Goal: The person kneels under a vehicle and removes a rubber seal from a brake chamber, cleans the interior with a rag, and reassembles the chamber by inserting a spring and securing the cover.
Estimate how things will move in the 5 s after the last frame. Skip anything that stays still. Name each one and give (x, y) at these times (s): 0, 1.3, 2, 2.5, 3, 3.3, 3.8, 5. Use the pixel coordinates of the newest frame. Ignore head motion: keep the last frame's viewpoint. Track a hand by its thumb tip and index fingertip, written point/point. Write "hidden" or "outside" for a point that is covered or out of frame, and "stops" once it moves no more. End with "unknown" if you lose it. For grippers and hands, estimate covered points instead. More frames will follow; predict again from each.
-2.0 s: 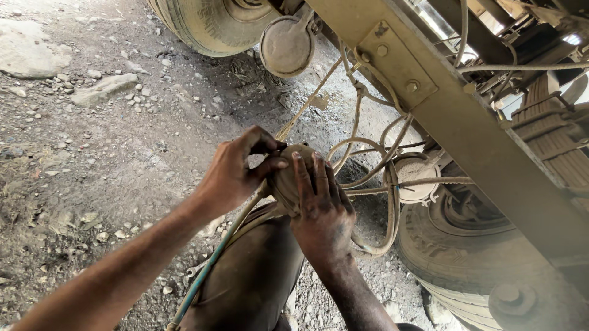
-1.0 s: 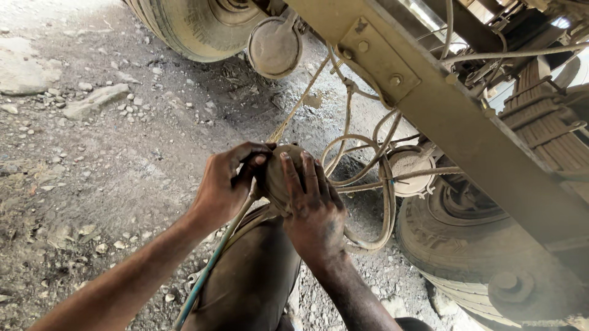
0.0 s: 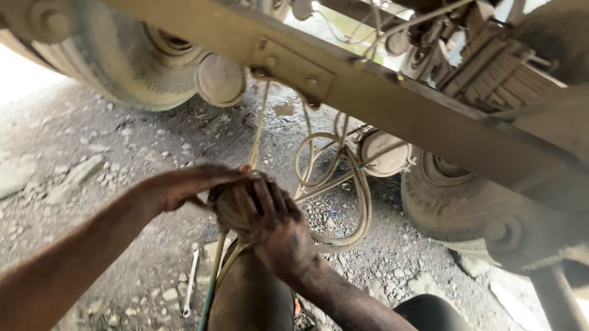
left hand: (243, 170)/(242, 182) (244, 192)/(247, 188) (246, 199)/(248, 195) (247, 201)/(246, 201) (248, 200)/(248, 199) (247, 200)/(246, 200) (248, 199)/(246, 202) (257, 195)/(256, 196)
right hand: (246, 217)/(242, 184) (378, 103)/(399, 71) (300, 216)/(293, 207) (260, 239)/(258, 227) (257, 236)/(254, 227) (254, 238)/(251, 230) (247, 245)/(254, 239) (279, 234)/(273, 219)

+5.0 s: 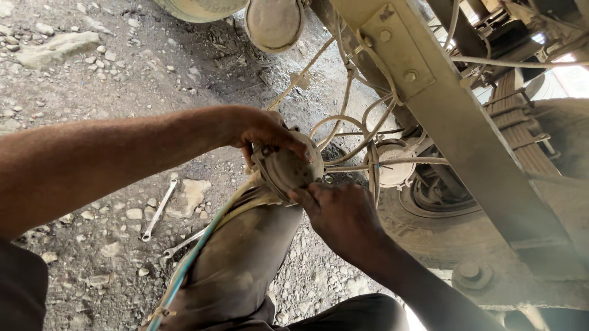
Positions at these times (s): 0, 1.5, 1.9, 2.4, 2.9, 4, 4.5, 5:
left hand: (306, 158)/(290, 158) (308, 156)/(296, 155) stops
right hand: (308, 204)/(306, 187) (308, 212)/(319, 196) (308, 210)/(315, 189) (321, 203)/(337, 193) (300, 201)/(318, 201) (298, 205)/(316, 202) (299, 202)/(314, 204) (297, 201)/(313, 207)

